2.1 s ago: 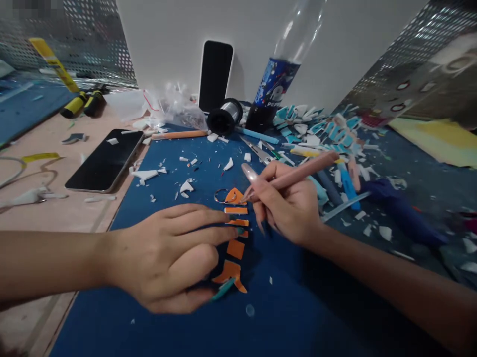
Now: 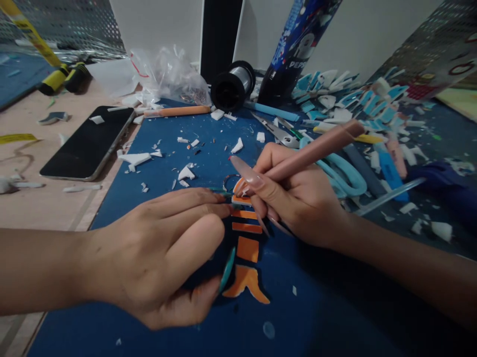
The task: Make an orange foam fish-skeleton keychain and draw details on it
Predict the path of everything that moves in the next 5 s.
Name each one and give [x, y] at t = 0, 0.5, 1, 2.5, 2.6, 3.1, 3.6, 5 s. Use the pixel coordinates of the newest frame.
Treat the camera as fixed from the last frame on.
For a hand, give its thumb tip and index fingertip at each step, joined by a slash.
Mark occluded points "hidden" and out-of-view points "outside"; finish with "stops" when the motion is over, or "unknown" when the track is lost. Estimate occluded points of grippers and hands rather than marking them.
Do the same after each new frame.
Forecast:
pink pen: [304, 160] [303, 159] [307, 157] [324, 161] [318, 161] [328, 162] [340, 165] [344, 169]
left hand: [217, 275]/[209, 264] [213, 269]/[207, 264] [208, 271]/[195, 254] [201, 255]/[199, 254] [201, 257]/[199, 253] [201, 258]/[199, 255] [202, 258]/[197, 258] [197, 255]/[192, 258]
right hand: [242, 171]/[268, 209] [243, 168]/[274, 205] [248, 166]/[273, 198] [252, 174]/[279, 202] [252, 172]/[279, 201] [256, 173]/[283, 207] [261, 173]/[290, 211] [266, 182]/[285, 217]

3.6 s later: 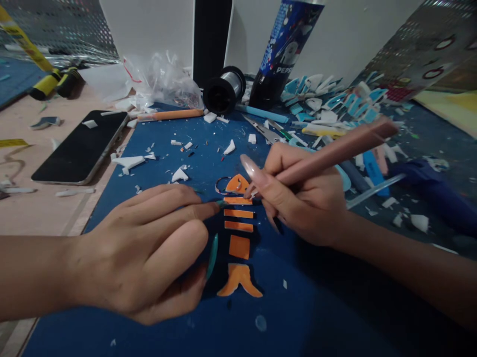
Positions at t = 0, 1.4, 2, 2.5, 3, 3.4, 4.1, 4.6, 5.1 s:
pink pen: [319, 163] [323, 166] [327, 165] [316, 166] [319, 169] [284, 180] [289, 185] [291, 185] [294, 188]
left hand: [195, 255]/[190, 255] [190, 252]/[186, 255] [193, 252]/[186, 255] [193, 250]/[186, 253] [193, 280]/[184, 270] [194, 277]/[184, 274] [196, 270]/[186, 273] stops
right hand: [250, 172]/[277, 206] [255, 180]/[273, 213] [259, 178]/[280, 209] [256, 177]/[279, 208] [252, 173]/[260, 196] [233, 184]/[245, 218] [234, 191]/[252, 229] [236, 188]/[253, 225] [236, 195]/[259, 235]

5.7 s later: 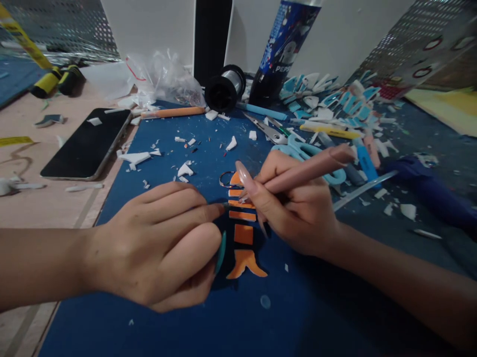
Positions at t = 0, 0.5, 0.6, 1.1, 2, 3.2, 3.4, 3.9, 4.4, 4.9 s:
pink pen: [296, 177] [303, 180] [316, 175] [320, 178] [331, 181] [308, 183] [302, 185] [290, 185] [294, 188] [300, 188]
left hand: [208, 259]/[198, 257] [205, 252]/[196, 253] [205, 253]/[196, 256] [205, 255]/[193, 260] [203, 251]/[196, 254] [192, 268]/[191, 275] [198, 272]/[192, 273] [201, 264]/[192, 266] [199, 261]/[186, 273] [196, 263]/[186, 272]
right hand: [246, 183]/[262, 219] [251, 186]/[270, 223] [256, 183]/[271, 220] [257, 183]/[270, 216] [263, 183]/[276, 216] [247, 189]/[258, 219] [243, 193]/[258, 222] [236, 194]/[261, 223] [239, 198]/[268, 229] [245, 194]/[276, 227]

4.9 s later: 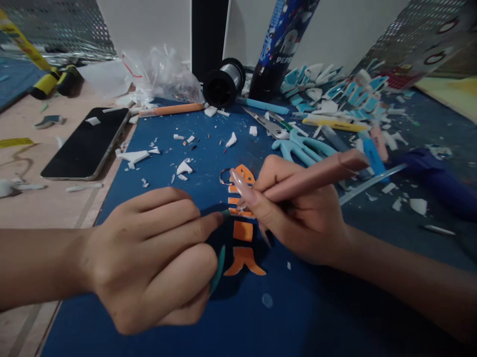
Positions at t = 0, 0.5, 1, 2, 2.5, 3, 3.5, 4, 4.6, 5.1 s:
pink pen: [302, 183] [311, 185] [324, 182] [335, 183] [333, 184] [334, 187] [343, 185] [360, 193] [324, 201] [313, 206]
right hand: [245, 191]/[278, 224] [249, 192]/[284, 226] [255, 190]/[288, 226] [262, 189]/[282, 227] [264, 189]/[289, 226] [264, 192]/[292, 229] [268, 189]/[285, 226] [270, 192]/[278, 228] [244, 202]/[262, 233] [241, 206]/[260, 238]

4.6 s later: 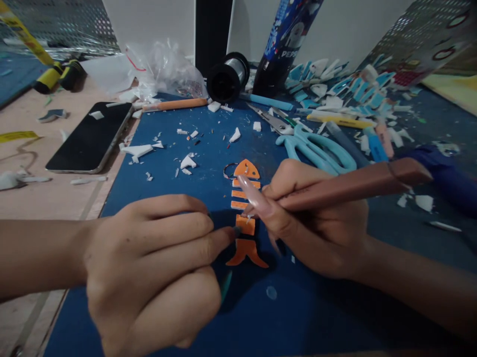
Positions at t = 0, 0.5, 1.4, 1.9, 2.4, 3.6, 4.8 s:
pink pen: [334, 191] [322, 197] [327, 200] [341, 194] [329, 194] [337, 195] [352, 199]
left hand: [209, 279]/[180, 282] [208, 281]/[183, 283] [205, 272]/[189, 279] [206, 268]/[190, 278] [209, 274]/[191, 281] [199, 271]/[186, 285] [211, 249]/[186, 298]
right hand: [250, 194]/[268, 224] [248, 199]/[266, 230] [248, 202]/[267, 230] [255, 200]/[277, 231] [252, 197]/[271, 228] [256, 199]/[275, 229] [262, 201]/[278, 231]

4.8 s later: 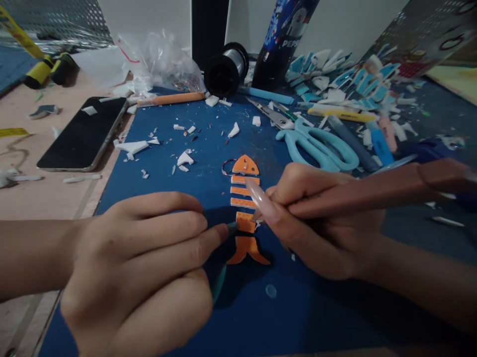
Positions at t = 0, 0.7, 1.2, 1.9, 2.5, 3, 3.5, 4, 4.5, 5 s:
pink pen: [356, 195] [346, 202] [353, 200] [359, 202] [341, 203] hidden [376, 213] [351, 144] [361, 127] [336, 184]
left hand: [208, 249]/[182, 298] [209, 260]/[182, 290] [209, 255]/[176, 297] [215, 273]/[194, 291] [211, 274]/[178, 298] unknown
right hand: [260, 198]/[278, 229] [249, 204]/[282, 235] [257, 204]/[275, 235] [261, 205]/[288, 236] [244, 207]/[288, 241] [287, 177]/[318, 227] [276, 204]/[305, 247] [415, 93]/[318, 140] [376, 91]/[341, 119] [315, 167]/[311, 191]

